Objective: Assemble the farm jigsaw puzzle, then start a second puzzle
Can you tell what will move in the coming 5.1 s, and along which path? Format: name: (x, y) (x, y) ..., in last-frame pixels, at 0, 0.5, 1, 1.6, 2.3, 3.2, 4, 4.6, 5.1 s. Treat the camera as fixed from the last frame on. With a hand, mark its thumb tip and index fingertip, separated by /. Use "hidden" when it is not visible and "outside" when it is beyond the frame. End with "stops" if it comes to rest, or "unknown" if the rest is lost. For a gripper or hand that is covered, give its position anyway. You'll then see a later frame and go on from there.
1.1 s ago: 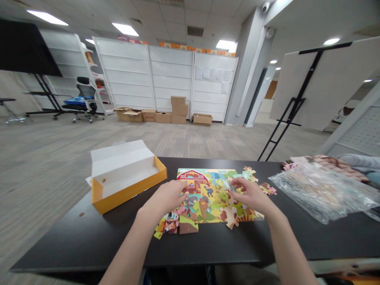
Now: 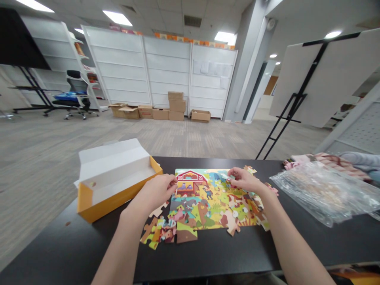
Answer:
light blue puzzle piece: (226, 177) (232, 174) hidden hidden (249, 176) stops
green puzzle piece with dark spots: hidden hidden hidden hidden hidden hidden (243, 209) (219, 201) (187, 189)
left hand: (176, 184)/(177, 187) (176, 186)/(176, 187) (176, 188)/(177, 188) (178, 187)/(178, 188) (172, 189)/(174, 190) (176, 198)/(175, 199) (175, 212)/(172, 215) (209, 200)/(209, 192) (183, 185)/(184, 185)
right hand: (229, 182)/(228, 179) (234, 178)/(233, 175) (237, 175)/(231, 173) (244, 170)/(237, 166) (259, 181)/(261, 182) (249, 184)/(249, 183) (241, 220)/(244, 207) (226, 198)/(228, 200) (219, 199)/(216, 199)

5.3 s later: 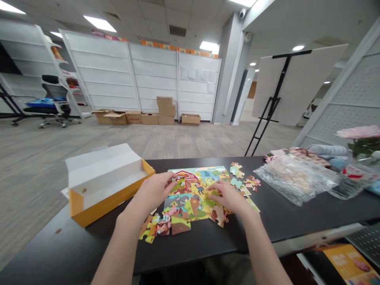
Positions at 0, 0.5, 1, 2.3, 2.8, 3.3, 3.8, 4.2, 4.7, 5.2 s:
green puzzle piece with dark spots: (179, 184) (165, 185) (162, 188) (160, 185) (156, 207) (152, 205) (149, 203) (146, 201) stops
red barn door puzzle piece: (164, 226) (164, 226) (164, 226) (165, 218) (182, 199) (185, 186) (177, 189) (186, 191) (196, 188) (194, 189)
left hand: (176, 181)/(176, 182) (162, 181)/(164, 180) (156, 184)/(159, 183) (153, 183)/(157, 180) (156, 198)/(159, 199) (180, 185)/(184, 178) (175, 182)/(179, 180) (184, 186)/(188, 187) (190, 184)/(195, 182) (188, 194)/(188, 188)
right hand: (212, 195)/(208, 192) (212, 197)/(210, 195) (224, 194)/(224, 194) (159, 226)/(157, 220) (183, 198)/(181, 187) (191, 187)/(192, 185) (203, 195)/(201, 193) (212, 188)/(211, 187) (202, 196)/(198, 183) (197, 193)/(196, 180)

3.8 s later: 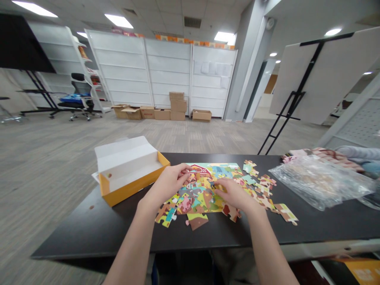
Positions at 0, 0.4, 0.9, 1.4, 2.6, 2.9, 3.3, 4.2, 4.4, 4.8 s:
red barn door puzzle piece: (191, 181) (199, 184) (208, 182) (205, 183) (208, 185) (208, 185) (208, 184) (207, 183) stops
left hand: (190, 174)/(193, 172) (198, 179)/(201, 180) (203, 177)/(208, 176) (200, 187)/(200, 182) (206, 185)/(204, 180) (205, 185)/(205, 179) (206, 184)/(206, 178) (203, 183)/(205, 179) stops
right hand: (215, 189)/(212, 187) (224, 184)/(222, 183) (214, 190)/(210, 177) (209, 187)/(208, 174) (213, 186)/(209, 182) (217, 186)/(212, 180) (217, 185)/(211, 181) (213, 183)/(209, 181) (220, 178)/(215, 175) (219, 181)/(215, 178)

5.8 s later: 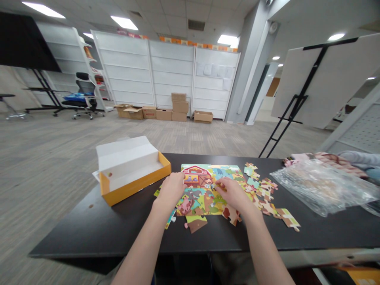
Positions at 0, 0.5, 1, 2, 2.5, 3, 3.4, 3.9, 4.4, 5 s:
teal and green puzzle piece: (171, 217) (171, 217) (169, 217) (174, 203) (211, 185) (217, 189) (212, 191) stops
left hand: (183, 185)/(183, 183) (179, 184)/(181, 182) (164, 220)/(168, 207) (173, 207)/(176, 199) (209, 191)/(208, 183) (207, 216)/(206, 197) (184, 197)/(182, 185) (207, 201)/(206, 194) (209, 199)/(208, 196) (193, 184)/(192, 184)
right hand: (217, 186)/(215, 187) (222, 183)/(220, 183) (226, 181)/(222, 182) (226, 181)/(222, 182) (215, 185)/(212, 182) (222, 188)/(221, 187) (218, 189)/(214, 189) (217, 190)/(212, 189) (220, 188)/(210, 189) (221, 184)/(215, 184)

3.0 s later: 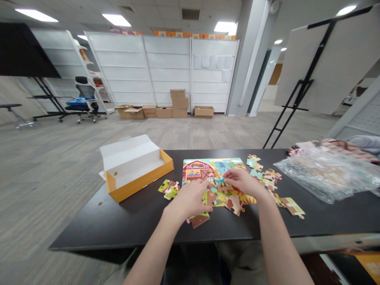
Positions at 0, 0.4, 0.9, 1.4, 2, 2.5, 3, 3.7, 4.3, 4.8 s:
brown and lime puzzle piece: hidden hidden hidden hidden hidden hidden hidden (168, 188) (180, 180) (199, 179)
left hand: (210, 208)/(209, 190) (187, 191)/(185, 180) (210, 194)/(208, 187) (212, 191)/(211, 189) (195, 178)/(195, 178) (176, 177)/(175, 176) (172, 185)/(172, 180) (173, 191)/(174, 181) (182, 184)/(185, 178) (194, 179)/(196, 173)
right hand: (224, 180)/(224, 180) (221, 182)/(217, 182) (219, 183)/(215, 182) (222, 181)/(212, 182) (223, 177)/(217, 177) (220, 180)/(219, 184) (227, 167)/(227, 172) (225, 169)/(225, 173) (224, 169)/(224, 173) (202, 178)/(199, 174)

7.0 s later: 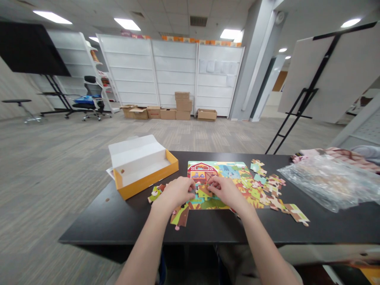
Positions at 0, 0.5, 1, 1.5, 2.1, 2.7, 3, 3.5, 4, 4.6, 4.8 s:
large brown puzzle piece with green stripe: (180, 216) (180, 216) (180, 216) (180, 216) (180, 216) (180, 217) (186, 198) (207, 183) stops
left hand: (191, 195)/(194, 192) (194, 192)/(195, 193) (196, 189)/(196, 191) (196, 188)/(197, 192) (183, 185)/(185, 185) (181, 227)/(183, 208) (195, 201)/(193, 193) (208, 173)/(203, 170) (209, 181)/(210, 178) (206, 182)/(208, 173) (204, 182)/(208, 176)
right hand: (209, 187)/(208, 188) (211, 190)/(208, 190) (212, 187)/(209, 185) (215, 185)/(209, 185) (214, 186)/(208, 186) (215, 183)/(211, 185) (216, 181)/(213, 183) (209, 189)/(210, 193) (213, 179)/(214, 185) (215, 179)/(213, 175) (216, 178)/(213, 174)

